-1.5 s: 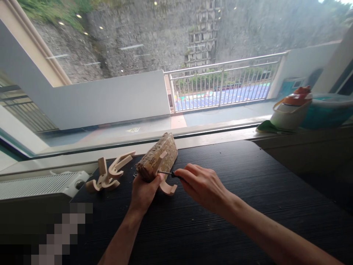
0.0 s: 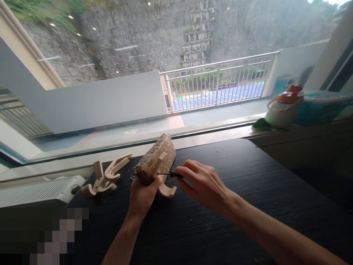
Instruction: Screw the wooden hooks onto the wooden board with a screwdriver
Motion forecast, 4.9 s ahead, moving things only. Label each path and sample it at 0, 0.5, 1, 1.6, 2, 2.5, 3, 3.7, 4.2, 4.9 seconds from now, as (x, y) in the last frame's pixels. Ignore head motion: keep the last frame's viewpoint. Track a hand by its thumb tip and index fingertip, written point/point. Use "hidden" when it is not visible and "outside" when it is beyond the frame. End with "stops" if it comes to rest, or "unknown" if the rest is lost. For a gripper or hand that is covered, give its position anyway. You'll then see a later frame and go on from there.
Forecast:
curved wooden hook: (161, 179) (160, 179) (159, 179) (161, 180) (163, 180) (158, 179) (158, 179) (159, 180) (161, 180) (156, 171)
black-handled screwdriver: (173, 174) (174, 176) (173, 176) (172, 177) (177, 177) (173, 175) (173, 176) (174, 178) (174, 179) (179, 183)
right hand: (181, 178)/(175, 173) (179, 174)/(177, 177) (179, 182)/(175, 178) (180, 182)/(172, 179) (178, 174)/(175, 178) (181, 179)/(174, 176) (177, 176)/(176, 177) (177, 175)/(175, 181) (177, 184)/(170, 180) (172, 196)/(175, 180)

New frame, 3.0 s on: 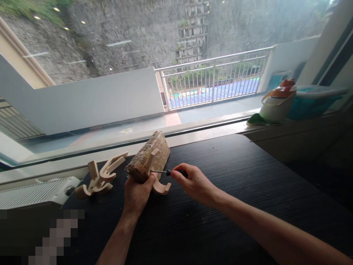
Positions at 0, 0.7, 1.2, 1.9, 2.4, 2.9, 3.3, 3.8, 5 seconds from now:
rough wooden board: (150, 156) (150, 157) (156, 156) (155, 157) (161, 158) (161, 158) (162, 156) (162, 158) (157, 156)
curved wooden hook: (154, 177) (155, 177) (157, 177) (151, 169) (156, 169) (155, 169) (156, 171) (156, 174) (158, 175)
black-handled screwdriver: (168, 173) (169, 175) (169, 176) (174, 179) (178, 179) (177, 182) (175, 168) (177, 168) (168, 175)
right hand: (172, 173)/(172, 174) (172, 172)/(171, 178) (172, 180)/(165, 177) (167, 193)/(170, 176) (174, 183)/(175, 177) (176, 187)/(174, 176) (179, 173)/(172, 167) (179, 172)/(172, 166) (174, 180)/(170, 179)

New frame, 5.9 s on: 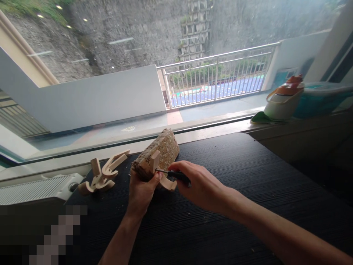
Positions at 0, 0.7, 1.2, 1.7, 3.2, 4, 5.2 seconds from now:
left hand: (161, 170)/(150, 161) (159, 171)/(155, 166) (161, 172)/(158, 166) (161, 172)/(157, 167) (164, 173)/(161, 170) (159, 170)/(156, 167) (156, 170)/(153, 167)
right hand: (176, 180)/(168, 170) (174, 173)/(173, 172) (174, 179)/(169, 179) (175, 179)/(168, 173) (174, 180)/(167, 176) (175, 179)/(170, 175) (174, 175)/(171, 171)

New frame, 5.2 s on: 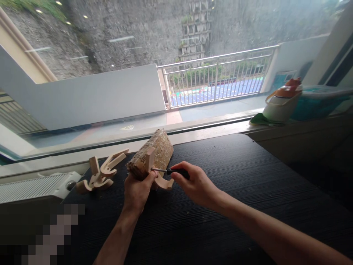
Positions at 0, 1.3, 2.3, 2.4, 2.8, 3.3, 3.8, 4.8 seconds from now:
rough wooden board: (153, 155) (154, 155) (153, 155) (152, 155) (154, 154) (154, 155) (157, 154) (170, 159)
left hand: (156, 169)/(152, 166) (157, 169)/(153, 165) (156, 170)/(152, 166) (156, 170)/(151, 166) (156, 170)/(152, 165) (157, 170)/(153, 166) (160, 172)/(155, 168) (158, 172)/(162, 167)
right hand: (174, 174)/(171, 171) (177, 177)/(168, 174) (174, 175)/(170, 173) (174, 170)/(171, 174) (176, 178)/(168, 174) (174, 169)/(173, 172) (173, 177)/(169, 175) (170, 191)/(171, 176)

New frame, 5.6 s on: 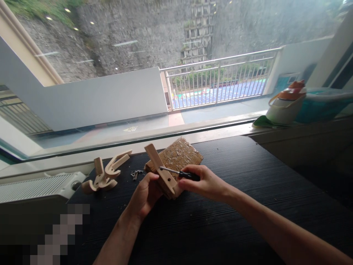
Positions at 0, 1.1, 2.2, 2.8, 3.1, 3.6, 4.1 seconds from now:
rough wooden board: (176, 163) (185, 179) stops
curved wooden hook: (165, 174) (172, 178) stops
black-handled screwdriver: (181, 174) (195, 154) (195, 154) (195, 155) (195, 155) (194, 155) (197, 153)
small metal screw: hidden (133, 174) (171, 175) (175, 178) (175, 180) (175, 181) hidden
left hand: (160, 176)/(167, 171) (133, 177)/(136, 178) (173, 174)/(175, 172) (174, 177)/(177, 177) (172, 182)/(178, 180) (173, 184)/(176, 184) (163, 172)/(167, 167)
right hand: (180, 180)/(181, 181) (194, 159)/(193, 160) (193, 160)/(192, 160) (192, 160)/(193, 160) (192, 160)/(193, 160) (192, 160)/(193, 160) (196, 156)/(196, 155)

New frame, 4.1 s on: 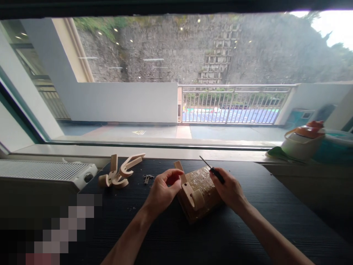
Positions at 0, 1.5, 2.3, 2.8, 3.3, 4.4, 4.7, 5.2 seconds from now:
rough wooden board: (200, 194) (204, 235) (196, 238) stops
curved wooden hook: (188, 190) (187, 198) (186, 190) (187, 190) (189, 191) stops
black-handled screwdriver: (213, 171) (206, 171) (213, 174) (214, 174) (207, 175) stops
left hand: (181, 182)/(184, 178) (172, 184)/(170, 184) (171, 185)/(173, 183) (173, 187)/(174, 184) (174, 191)/(176, 184) (180, 168)/(181, 162) (156, 177)/(161, 167) (151, 205)/(162, 190)
right hand: (212, 173)/(211, 172) (201, 173)/(197, 167) (207, 178)/(206, 181) (208, 175)/(204, 174) (200, 182)/(201, 183) (201, 184)/(203, 186) stops

